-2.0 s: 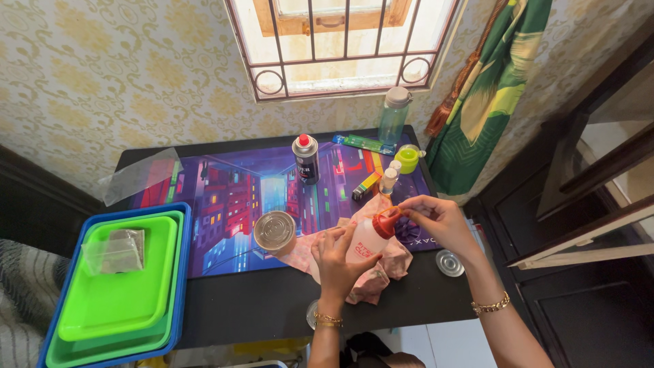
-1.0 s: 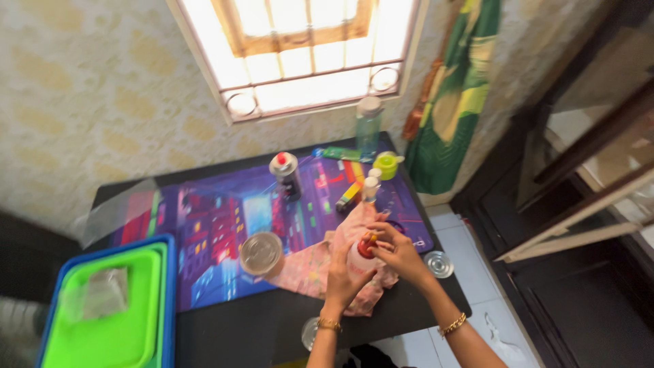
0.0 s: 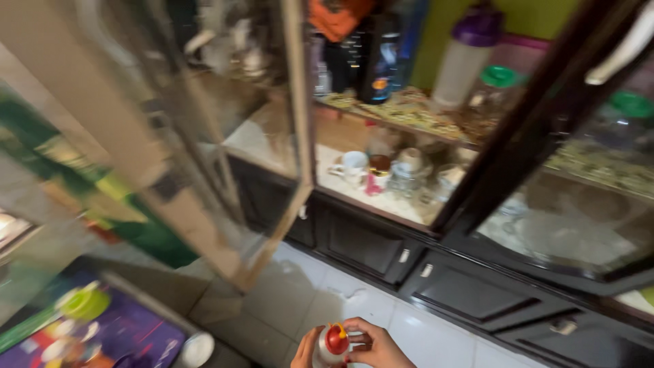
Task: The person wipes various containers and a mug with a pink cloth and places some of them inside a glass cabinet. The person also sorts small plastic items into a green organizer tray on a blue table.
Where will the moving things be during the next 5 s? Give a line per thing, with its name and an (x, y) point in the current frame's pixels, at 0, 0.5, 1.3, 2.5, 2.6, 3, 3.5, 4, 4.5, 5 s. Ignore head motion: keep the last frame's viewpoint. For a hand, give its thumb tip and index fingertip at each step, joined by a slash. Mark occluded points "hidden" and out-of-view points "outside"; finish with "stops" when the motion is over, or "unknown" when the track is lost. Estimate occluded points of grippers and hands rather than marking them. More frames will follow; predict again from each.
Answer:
squeeze bottle with red cap: (332, 346) (376, 254) hidden hidden hidden hidden hidden hidden hidden hidden
left hand: (344, 359)/(322, 324) (387, 269)/(373, 235) (356, 142)/(357, 137) (366, 151)/(354, 140) (366, 162)/(353, 149) (328, 250)/(309, 234) outside outside outside outside
right hand: (348, 355)/(342, 326) (390, 269)/(389, 246) (371, 156)/(370, 152) (377, 150)/(379, 140) (378, 152)/(382, 142) (373, 204)/(365, 194) (282, 292)/(269, 289) outside outside outside

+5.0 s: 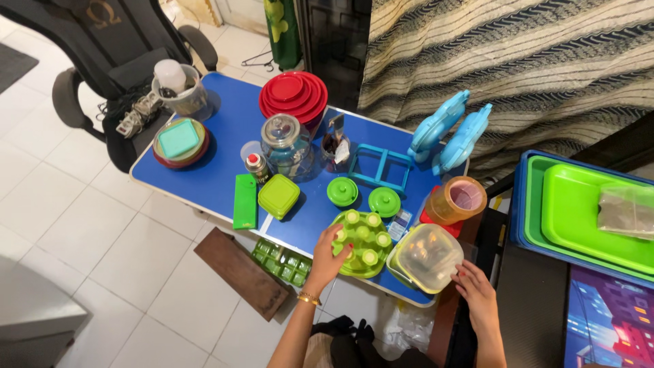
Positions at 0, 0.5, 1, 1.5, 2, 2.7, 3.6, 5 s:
small green plastic cup: (342, 194) (342, 194) (342, 194) (342, 194) (345, 199) (320, 184) (364, 208) outside
round green lid with knob: (342, 190) (342, 190) (342, 190) (342, 190) (346, 195) (318, 176) (368, 204) outside
left hand: (350, 247)/(342, 225) (337, 236)/(327, 218) (311, 234)/(310, 221) (336, 210)/(331, 193) (345, 211)/(337, 185) (329, 206)/(304, 164) (376, 237)/(364, 183) outside/(618, 350)
right hand: (464, 273)/(464, 262) (419, 246)/(418, 233) (398, 252)/(403, 244) (369, 207)/(374, 198) (354, 201)/(360, 192) (336, 191)/(342, 164) (388, 213)/(393, 200) outside

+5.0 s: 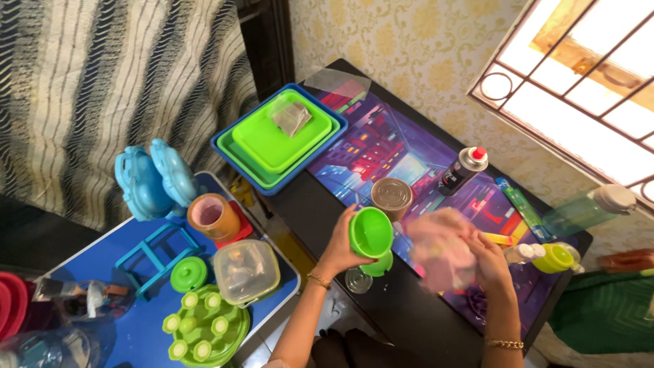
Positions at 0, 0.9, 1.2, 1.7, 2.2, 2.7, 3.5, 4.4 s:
pink cloth: (445, 250) (448, 241) (474, 233) (435, 226) (450, 234) (472, 279) (426, 258) (434, 235)
small green plastic cup: (370, 233) (425, 233) (440, 226) (398, 217) (419, 225) (358, 224) stops
round green lid with knob: (377, 264) (377, 264) (377, 264) (377, 264) (377, 264) (377, 264) (408, 240) (403, 223)
left hand: (375, 259)/(356, 207) (417, 242)/(437, 228) (431, 239)/(445, 221) (407, 214)/(384, 201) (390, 205)/(415, 214) (363, 248)/(341, 216) (400, 256)/(390, 234) (392, 233)/(392, 228)
right hand: (467, 230)/(456, 224) (437, 215)/(428, 199) (475, 219)/(458, 194) (403, 243)/(413, 224) (425, 226)/(427, 208) (462, 264)/(456, 249) (404, 245)/(415, 226) (446, 220)/(453, 207)

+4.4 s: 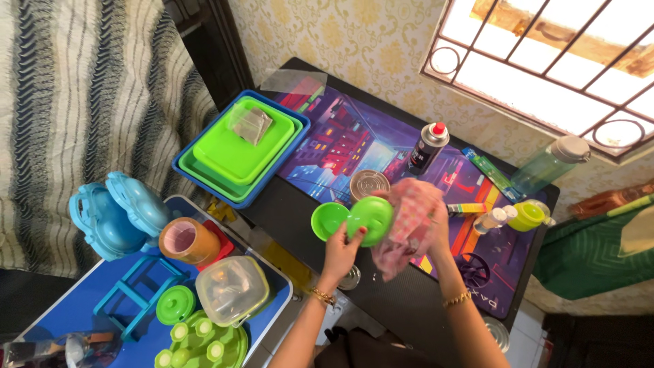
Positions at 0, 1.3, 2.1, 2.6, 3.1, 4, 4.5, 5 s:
pink cloth: (409, 223) (413, 215) (396, 226) (398, 241) (390, 269) (421, 275) (392, 237) (395, 271)
round green lid with knob: (369, 221) (403, 234) (386, 235) (386, 235) (382, 230) (411, 246) (416, 243) (400, 250)
left hand: (367, 228)/(367, 224) (413, 241)/(403, 219) (399, 239)/(380, 218) (378, 224)/(382, 216) (375, 224)/(373, 210) (401, 238)/(404, 227) (411, 244)/(409, 224) (391, 243)/(393, 229)
right hand: (419, 205)/(424, 192) (419, 215)/(408, 206) (408, 227)/(390, 218) (396, 242)/(405, 227) (387, 258)/(383, 244) (411, 247)/(411, 244) (409, 245)/(409, 239) (397, 257)/(396, 246)

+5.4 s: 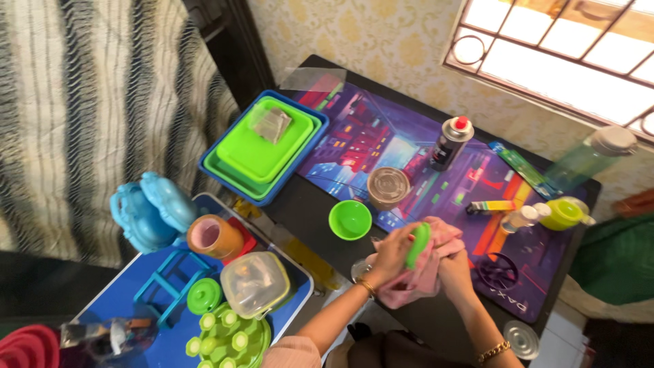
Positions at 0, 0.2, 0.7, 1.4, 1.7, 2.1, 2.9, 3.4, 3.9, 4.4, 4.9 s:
pink cloth: (427, 264) (424, 254) (415, 274) (415, 247) (421, 249) (432, 246) (432, 246) (432, 246) hidden hidden hidden
small green plastic cup: (349, 220) (349, 220) (349, 220) (346, 226) (354, 222) (355, 225) outside outside outside hidden hidden
round green lid with knob: (418, 245) (424, 242) (427, 255) (349, 222) (355, 219) (357, 221) outside outside outside hidden hidden
left hand: (411, 236)/(417, 223) (419, 239)/(422, 224) (423, 250)/(425, 234) (351, 222)/(340, 205) (367, 229)/(346, 201) (365, 244)/(352, 204) outside/(591, 361) outside outside unknown
right hand: (431, 247)/(431, 236) (423, 249)/(425, 243) (423, 253)/(422, 239) (425, 245)/(436, 227) (433, 257)/(450, 237) (452, 286)/(476, 272) outside outside outside unknown

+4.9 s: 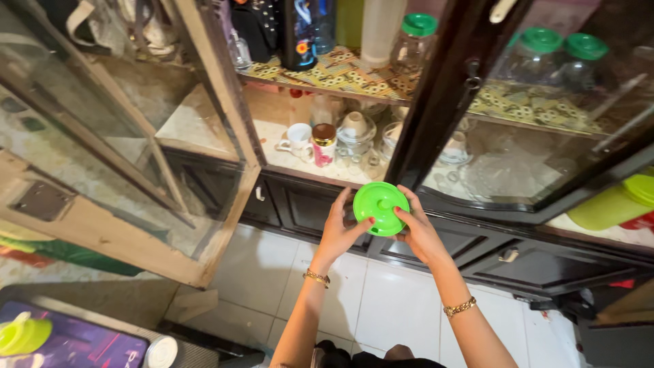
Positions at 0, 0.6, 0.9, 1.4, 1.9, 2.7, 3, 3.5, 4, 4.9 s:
small green plastic cup: (380, 213) (371, 186) (397, 178) (400, 160) (356, 150) (309, 104) (294, 102) (280, 109) (282, 108) (294, 118)
round green lid with knob: (381, 208) (372, 183) (397, 175) (402, 157) (357, 147) (308, 100) (293, 99) (279, 106) (281, 105) (293, 115)
left hand: (372, 220)/(349, 187) (346, 182)/(350, 177) (376, 168)/(379, 165) (381, 152)/(384, 145) (338, 153)/(339, 146) (295, 115)/(292, 108) (289, 107)/(278, 104) (289, 111)/(287, 125) (291, 113)/(283, 122) (277, 159)/(272, 157)
right hand: (397, 208)/(398, 189) (384, 185)/(384, 166) (409, 176)/(411, 157) (411, 157)/(415, 142) (366, 144)/(367, 132) (326, 98)/(321, 103) (313, 102)/(308, 103) (285, 99)/(284, 103) (282, 96)/(282, 97) (318, 142)/(312, 141)

